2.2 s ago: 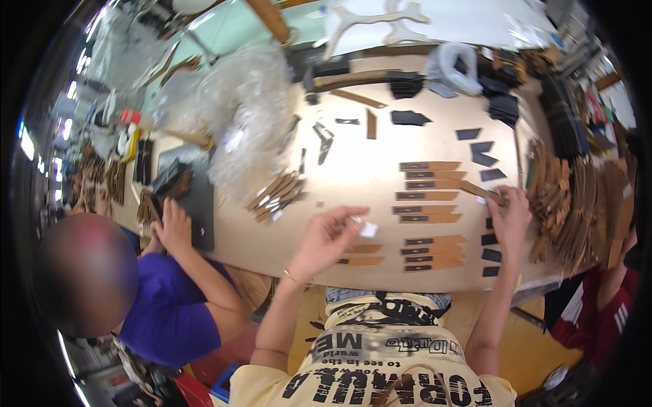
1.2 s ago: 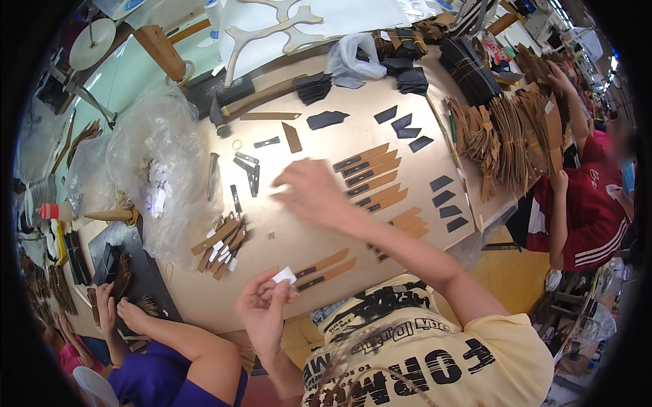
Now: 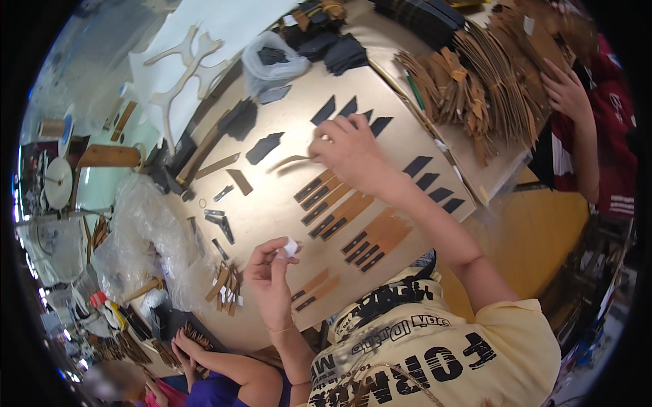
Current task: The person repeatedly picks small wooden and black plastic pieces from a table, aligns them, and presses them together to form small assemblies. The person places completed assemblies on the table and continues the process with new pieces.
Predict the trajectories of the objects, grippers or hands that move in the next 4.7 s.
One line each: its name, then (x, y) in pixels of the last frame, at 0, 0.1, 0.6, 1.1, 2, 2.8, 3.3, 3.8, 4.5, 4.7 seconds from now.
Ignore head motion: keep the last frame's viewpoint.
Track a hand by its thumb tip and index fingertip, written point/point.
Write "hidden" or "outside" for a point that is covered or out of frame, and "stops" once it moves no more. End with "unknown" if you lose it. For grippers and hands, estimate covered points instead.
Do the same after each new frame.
tan strip with black end: (295, 159) (277, 174) (399, 222) (405, 225) (412, 181) (408, 174) stops
small white label: (289, 247) (287, 248) (391, 251) (394, 249) (381, 212) (381, 206) (384, 208) (385, 210) hidden hidden
left hand: (281, 252)/(283, 243) (275, 246)/(277, 243) (383, 225)/(399, 243) (424, 254)/(408, 259) (395, 201)/(396, 192) (392, 197)/(399, 184) (394, 200)/(402, 184) stops
right hand: (322, 160)/(320, 157) (326, 179)/(318, 175) (408, 227)/(405, 228) (429, 229)/(408, 189) (422, 177)/(411, 153) (416, 170)/(412, 152) (416, 170)/(417, 153) (416, 171)/(419, 153) (429, 161)/(428, 135) (429, 159)/(428, 135)

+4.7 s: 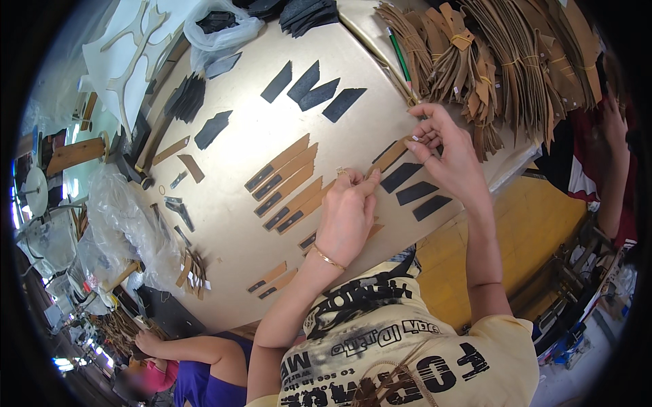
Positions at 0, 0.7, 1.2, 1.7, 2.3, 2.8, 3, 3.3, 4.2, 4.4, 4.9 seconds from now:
tan strip with black end: (385, 160) (386, 161) (386, 160) (388, 154) (374, 136) (377, 137) (377, 138) (382, 131) stops
black angled piece: (384, 152) (384, 152) (384, 152) (384, 152) (369, 134) hidden hidden hidden hidden (371, 134) (370, 135)
left hand: (369, 192)/(381, 171) (369, 195)/(378, 172) (368, 194)/(379, 172) (360, 180)/(371, 161) (358, 160)/(352, 153) (362, 148)/(359, 150) (360, 148)/(359, 150) (360, 146)/(356, 142) (359, 147)/(355, 134) (357, 149)/(355, 136) (354, 150)/(353, 136)
right hand: (413, 143)/(415, 113) (413, 143)/(421, 116) (414, 140)/(421, 113) (417, 165)/(404, 140) (370, 165)/(366, 144) (377, 139)/(378, 137) (378, 139)/(380, 137) (383, 133)/(384, 132) (386, 137)/(384, 132) (384, 155)/(381, 141) (390, 142)/(392, 132)

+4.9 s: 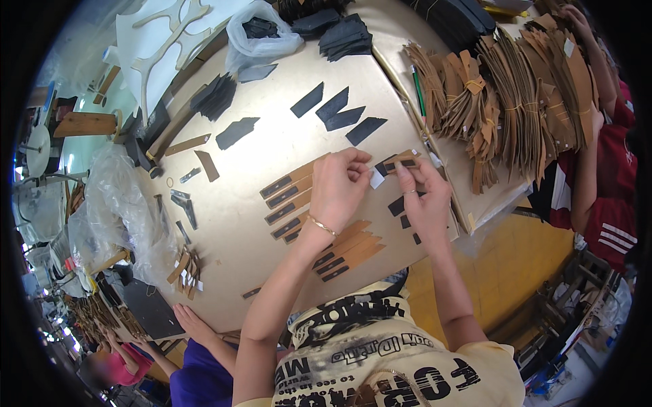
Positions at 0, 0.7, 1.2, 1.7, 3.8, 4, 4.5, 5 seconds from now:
tan strip with black end: (345, 232) (345, 232) (345, 232) (345, 232) (345, 232) (345, 232) (333, 260) (310, 219)
left hand: (366, 172)/(366, 160) (366, 171)/(367, 156) (368, 164)/(366, 156) (365, 165)/(369, 150) (313, 260)/(310, 250) (324, 248)/(320, 240) (327, 274)/(309, 245) (300, 240)/(309, 232)
right hand: (400, 169)/(402, 160) (384, 193)/(384, 178) (394, 182)/(396, 171) (383, 201)/(379, 178) (390, 226)/(396, 210) (365, 225)/(367, 210) (357, 261)/(357, 258) (360, 183)/(361, 149)

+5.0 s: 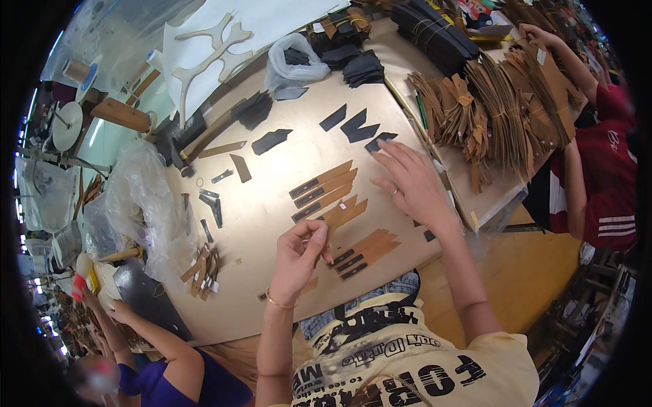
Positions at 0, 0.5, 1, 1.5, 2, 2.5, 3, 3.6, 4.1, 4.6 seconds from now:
tan strip with black end: (334, 215) (322, 194) (327, 198) (323, 197) (367, 142) (383, 176) (393, 195) (388, 178) stops
black angled piece: (380, 142) (384, 147) (409, 190) hidden hidden hidden (405, 171) stops
black angled piece: (363, 133) (363, 133) (363, 133) (376, 155) (386, 170) (393, 177) stops
black angled piece: (354, 122) (354, 122) (354, 122) (354, 122) (364, 133) (356, 137) stops
left hand: (325, 232)/(332, 228) (316, 213)/(319, 198) (321, 219)/(325, 203) (319, 217)/(324, 201) (372, 151)/(359, 137) (387, 193)/(380, 139) (375, 206)/(367, 179) (367, 183)/(363, 171) stops
right hand: (377, 184)/(377, 155) (365, 175)/(372, 138) (391, 215)/(405, 183) (372, 186)/(382, 150) (382, 204)/(394, 167) (411, 186)/(413, 152) (403, 196)/(415, 162) (403, 178)/(419, 149) stops

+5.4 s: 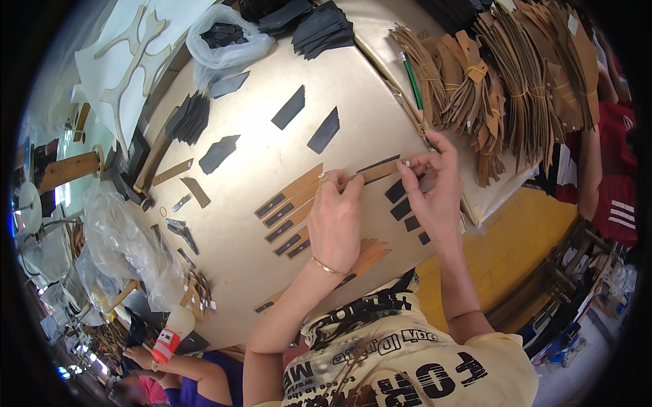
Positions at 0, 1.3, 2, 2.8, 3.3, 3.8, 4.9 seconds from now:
tan strip with black end: (375, 173) (371, 175) (381, 172) (388, 160) (388, 156) (399, 141) (381, 157)
black angled piece: (378, 163) (378, 163) (390, 156) hidden hidden hidden hidden
left hand: (351, 191)/(357, 179) (346, 188)/(349, 175) (358, 181)/(353, 177) (368, 174)/(366, 168) (355, 180)/(352, 169) (183, 293)/(180, 287) (292, 221)/(301, 212)
right hand: (404, 167)/(427, 131) (385, 202)/(378, 172) (380, 176)/(379, 165) (392, 159)/(391, 152) (398, 145)/(398, 141) (403, 140)/(402, 139) (384, 156)/(384, 153)

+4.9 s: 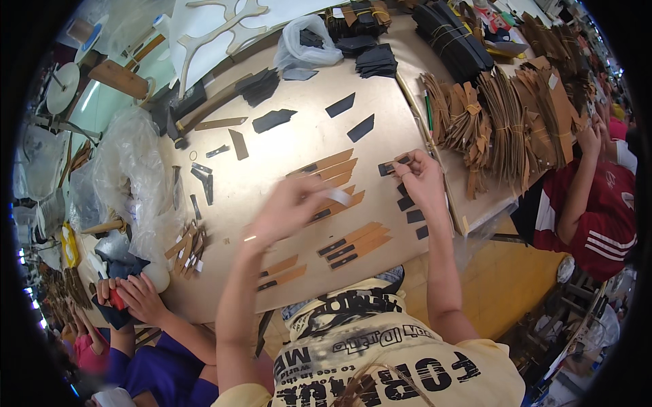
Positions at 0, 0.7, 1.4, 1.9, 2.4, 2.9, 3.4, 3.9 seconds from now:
small white label: (337, 194) (373, 171) (376, 175) (381, 174) (379, 173) (378, 167) (376, 162) hidden
white paper slip: (344, 199) (401, 226) stops
left hand: (318, 190)/(324, 188) (365, 168)/(365, 167) (367, 164)/(362, 167) (370, 164)/(367, 163) (372, 166)/(363, 154) (369, 164)/(363, 156) (308, 203)/(312, 187) (335, 228)/(330, 205)
right hand: (397, 164)/(397, 163) (392, 167)/(393, 165) (393, 166)/(394, 165) (394, 166)/(394, 164) (396, 165)/(397, 165) (380, 197)/(379, 173) (417, 172)/(420, 153) (417, 175)/(424, 172)

